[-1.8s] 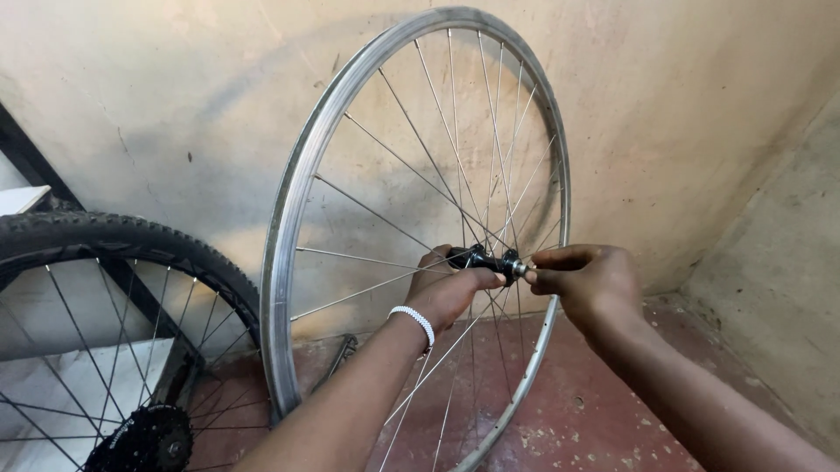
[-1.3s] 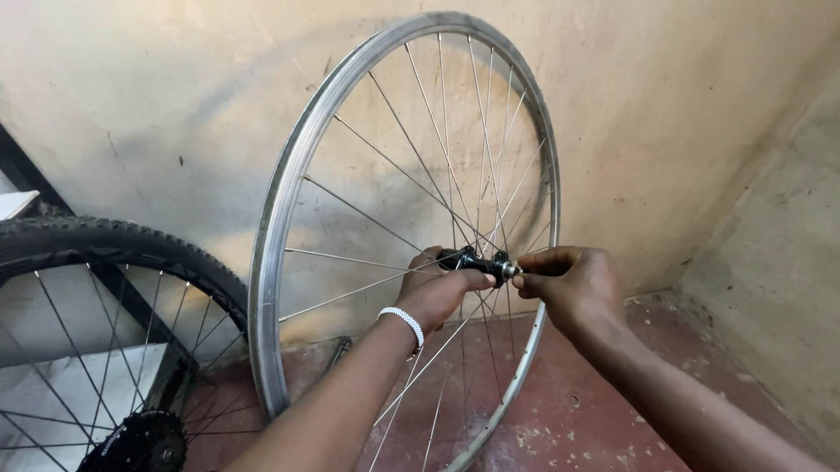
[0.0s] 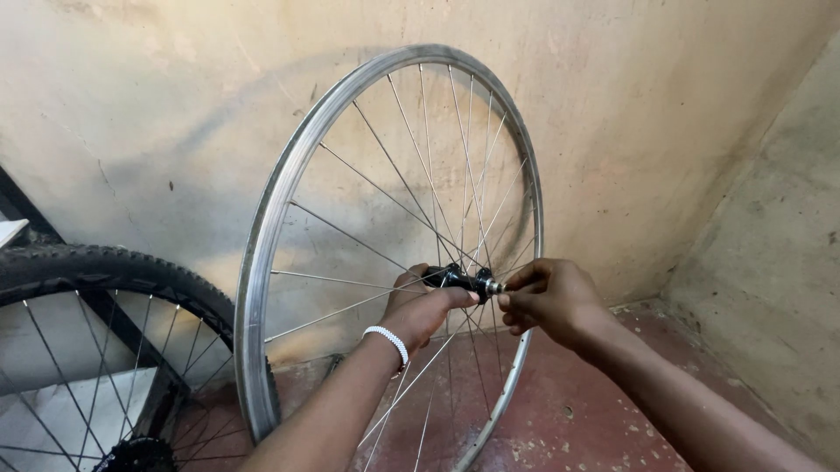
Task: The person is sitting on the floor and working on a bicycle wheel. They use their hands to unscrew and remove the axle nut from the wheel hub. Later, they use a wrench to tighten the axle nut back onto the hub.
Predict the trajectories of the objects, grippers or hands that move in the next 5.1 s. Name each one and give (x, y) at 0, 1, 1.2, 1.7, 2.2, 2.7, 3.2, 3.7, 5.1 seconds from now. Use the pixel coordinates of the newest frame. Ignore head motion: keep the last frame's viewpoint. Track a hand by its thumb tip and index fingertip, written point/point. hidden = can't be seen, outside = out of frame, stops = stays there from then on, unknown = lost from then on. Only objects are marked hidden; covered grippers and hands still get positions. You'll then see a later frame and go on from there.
right hand: (507, 293)/(513, 289) (514, 289)/(514, 284) (514, 290)/(515, 283) (508, 298)/(510, 294) (514, 279)/(504, 308) (505, 284)/(503, 319) (506, 291)/(502, 319) (511, 281)/(506, 310) (503, 286)/(511, 305)

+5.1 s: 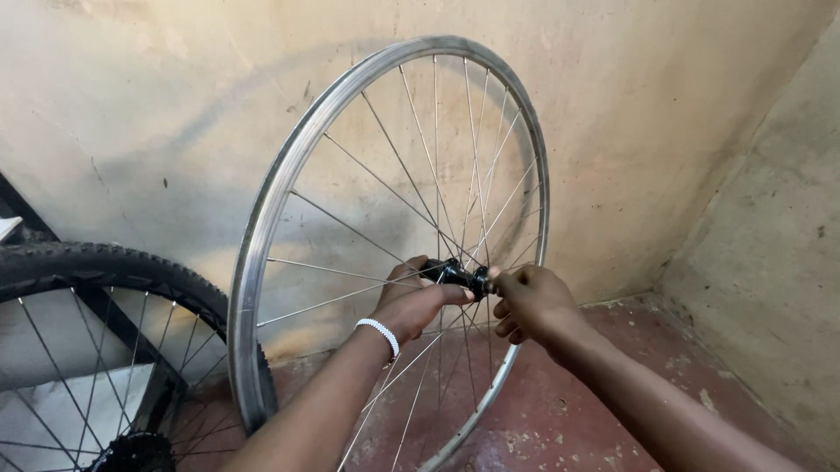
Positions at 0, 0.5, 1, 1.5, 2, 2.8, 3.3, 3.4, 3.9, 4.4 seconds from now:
right hand: (495, 279)/(504, 298) (501, 275)/(498, 302) (510, 270)/(500, 305) (497, 275)/(500, 299) (504, 268)/(499, 301) (504, 260)/(498, 302) (495, 275)/(498, 297) (500, 271)/(500, 305) (501, 264)/(500, 300) (494, 274)/(494, 302)

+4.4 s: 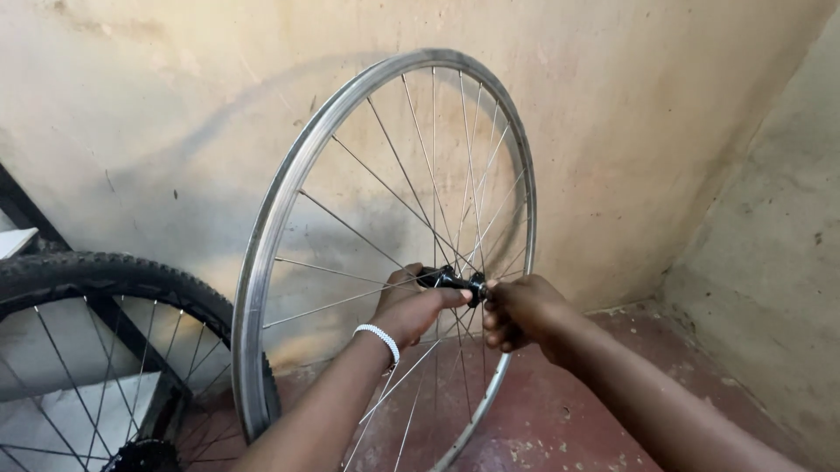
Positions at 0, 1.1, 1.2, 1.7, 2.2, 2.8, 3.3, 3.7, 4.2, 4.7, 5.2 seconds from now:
silver bicycle wheel without tire: (436, 277) (437, 277) (437, 276) (435, 278) (440, 287) (439, 287) (439, 290) (444, 303) (448, 315) (451, 305) (449, 307)
small silver axle nut: (487, 291) (485, 291) (487, 292) (491, 296) (493, 299) (492, 302) (492, 304) (499, 328) (468, 322) stops
left hand: (472, 305)/(430, 273) (474, 305)/(435, 274) (473, 304)/(433, 272) (475, 305)/(433, 274) (462, 314)/(445, 303) (462, 316)/(435, 293) (458, 314)/(435, 289) (464, 333)/(437, 300) (460, 340)/(435, 305) (452, 310)/(441, 298) (437, 303)/(427, 299)
right hand: (488, 286)/(489, 313) (492, 283)/(488, 309) (494, 282)/(489, 309) (499, 287)/(491, 311) (492, 296)/(500, 311) (492, 306)/(502, 325) (498, 308)/(489, 328) (492, 298)/(496, 306) (515, 260)/(508, 296) (524, 271)/(507, 297) (518, 282)/(503, 303)

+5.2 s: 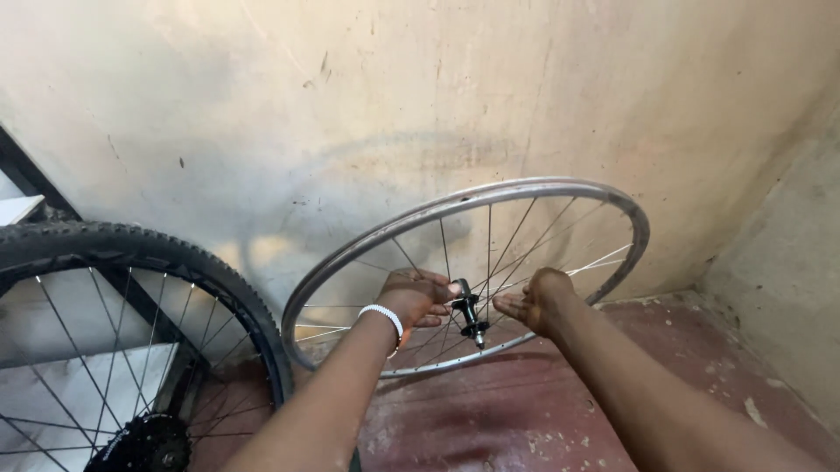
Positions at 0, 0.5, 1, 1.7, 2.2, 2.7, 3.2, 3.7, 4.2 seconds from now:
silver bicycle wheel without tire: (469, 296) (476, 302) (480, 284) (483, 285) stops
silver combination wrench: hidden hidden hidden hidden hidden hidden hidden (370, 438) (388, 470)
left hand: (456, 290)/(445, 284) (436, 268)/(428, 268) (451, 259)/(433, 259) (389, 301)/(391, 298) (396, 445)/(399, 446) (365, 454)/(358, 451) (344, 458)/(337, 450) (375, 455)/(373, 449) (340, 449)/(315, 445)
right hand: (547, 269)/(529, 290) (529, 269)/(526, 283) (526, 261)/(519, 267) (535, 267)/(540, 273) (468, 362)/(460, 368) (387, 463)/outside (390, 465)/outside (391, 443)/(379, 454) (384, 446)/(375, 456)

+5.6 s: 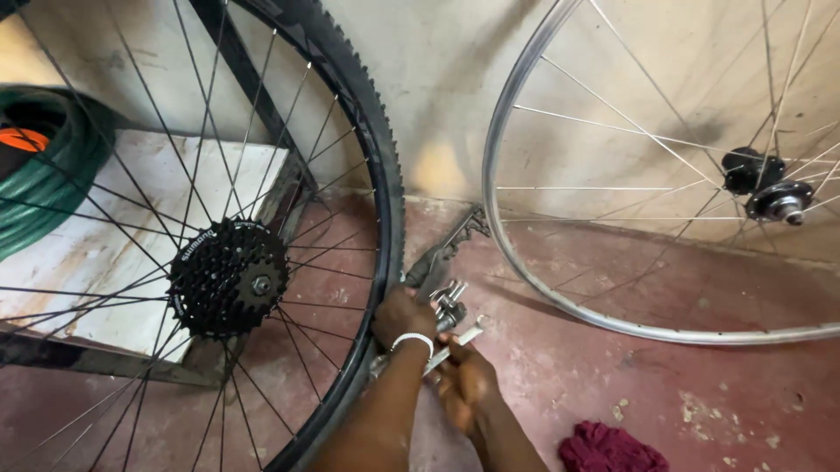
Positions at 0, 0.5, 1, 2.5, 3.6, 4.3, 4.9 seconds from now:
small silver axle nut: (790, 211) (790, 211) (790, 211) (790, 211) (790, 211) (805, 234) (799, 232)
silver combination wrench: (442, 354) (552, 358) outside (835, 279) (839, 269) (837, 284) (836, 281)
flat dark cone wrench: hidden (460, 213) (716, 248) (688, 223) (708, 183) (684, 253) (697, 247)
left hand: (429, 303)/(415, 296) (478, 231)/(466, 225) (698, 266)/(685, 265) (690, 232)/(680, 228) (729, 214)/(723, 206) (690, 260)/(682, 254) (714, 249)/(699, 253)
right hand: (453, 341)/(440, 334) (549, 328)/(537, 340) outside/(810, 232) (782, 260)/(771, 267) (776, 257)/(779, 258) (779, 265)/(786, 261) (779, 260)/(781, 253)

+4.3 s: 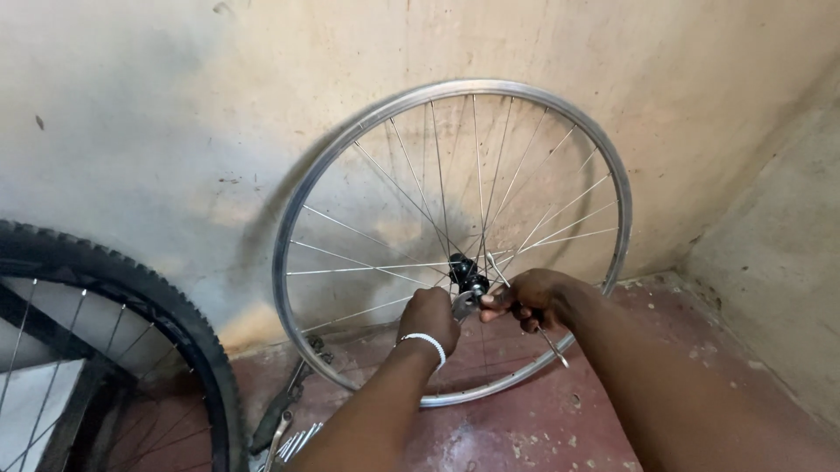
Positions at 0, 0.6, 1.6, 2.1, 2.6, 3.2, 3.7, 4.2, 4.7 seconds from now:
silver combination wrench: (528, 311) (527, 308) (526, 311) (529, 313) (528, 314) (547, 310) (535, 307) (540, 319) (552, 306)
flat dark cone wrench: (445, 319) (443, 315) (420, 284) (450, 340) (471, 333) (428, 303) (429, 292) stops
left hand: (448, 323)/(447, 318) (451, 314)/(449, 318) (445, 292)/(437, 283) (449, 330)/(450, 329) (468, 321)/(464, 320) (455, 299)/(432, 296) (457, 296)/(435, 295) stops
right hand: (493, 310)/(497, 305) (493, 305)/(493, 299) (492, 303)/(491, 301) (496, 307)/(497, 306) (494, 308)/(495, 306) (507, 295)/(511, 311) (503, 309)/(506, 313) (512, 319)/(510, 318) (568, 278)/(568, 280)

